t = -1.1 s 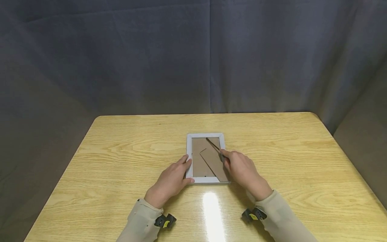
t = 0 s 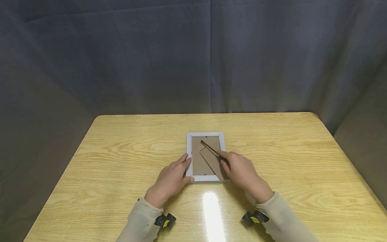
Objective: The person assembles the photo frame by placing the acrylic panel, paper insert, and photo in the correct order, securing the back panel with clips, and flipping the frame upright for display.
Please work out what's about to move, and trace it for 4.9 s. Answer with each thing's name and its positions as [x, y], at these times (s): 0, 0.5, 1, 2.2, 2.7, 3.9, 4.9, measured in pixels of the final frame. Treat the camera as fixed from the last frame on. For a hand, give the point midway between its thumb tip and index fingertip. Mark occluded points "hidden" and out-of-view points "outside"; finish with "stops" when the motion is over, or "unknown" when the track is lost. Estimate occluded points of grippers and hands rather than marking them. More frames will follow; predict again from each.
black-handled screwdriver: [218, 155] [213, 158] [210, 161] stops
right hand: [218, 154] [214, 157] [212, 161] stops

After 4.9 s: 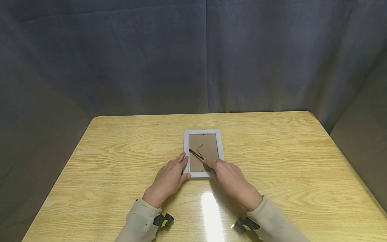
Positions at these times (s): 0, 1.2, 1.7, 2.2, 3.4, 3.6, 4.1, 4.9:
black-handled screwdriver: [207, 163] [207, 163] [206, 163] [210, 161] [221, 153] [222, 152] [224, 151] [226, 151]
right hand: [210, 163] [210, 163] [209, 164] [211, 162] [219, 153] [221, 151] [224, 150] [225, 149]

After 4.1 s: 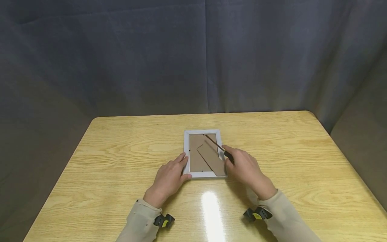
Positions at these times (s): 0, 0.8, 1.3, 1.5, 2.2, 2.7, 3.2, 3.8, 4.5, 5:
white photo frame with brown backing: [204, 153] [202, 151] [197, 148] stops
black-handled screwdriver: [224, 151] [226, 151] [225, 153] [225, 154] [224, 156] [222, 158] stops
right hand: [224, 150] [225, 149] [223, 150] [222, 151] [222, 153] [221, 155] [220, 156] stops

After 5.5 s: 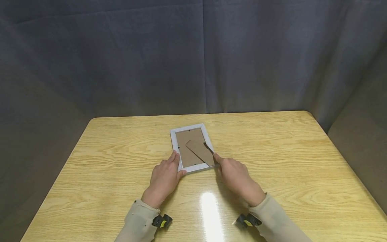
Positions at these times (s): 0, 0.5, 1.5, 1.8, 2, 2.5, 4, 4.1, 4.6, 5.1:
black-handled screwdriver: [217, 158] [219, 159] [220, 158] [218, 166] [219, 169] [219, 172] [216, 173] stops
right hand: [216, 158] [218, 156] [217, 155] [217, 162] [216, 165] [217, 168] stops

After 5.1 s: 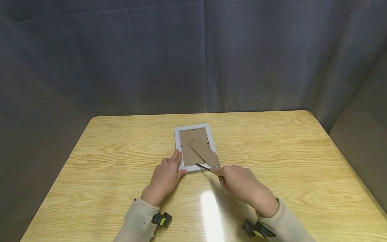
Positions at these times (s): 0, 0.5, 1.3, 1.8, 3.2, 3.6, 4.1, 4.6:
black-handled screwdriver: [216, 173] [217, 174] [217, 172] [219, 172] [221, 164] [222, 162] [222, 157] [225, 152]
right hand: [217, 170] [217, 170] [218, 170] [218, 169] [218, 162] [219, 159] [219, 155] [223, 150]

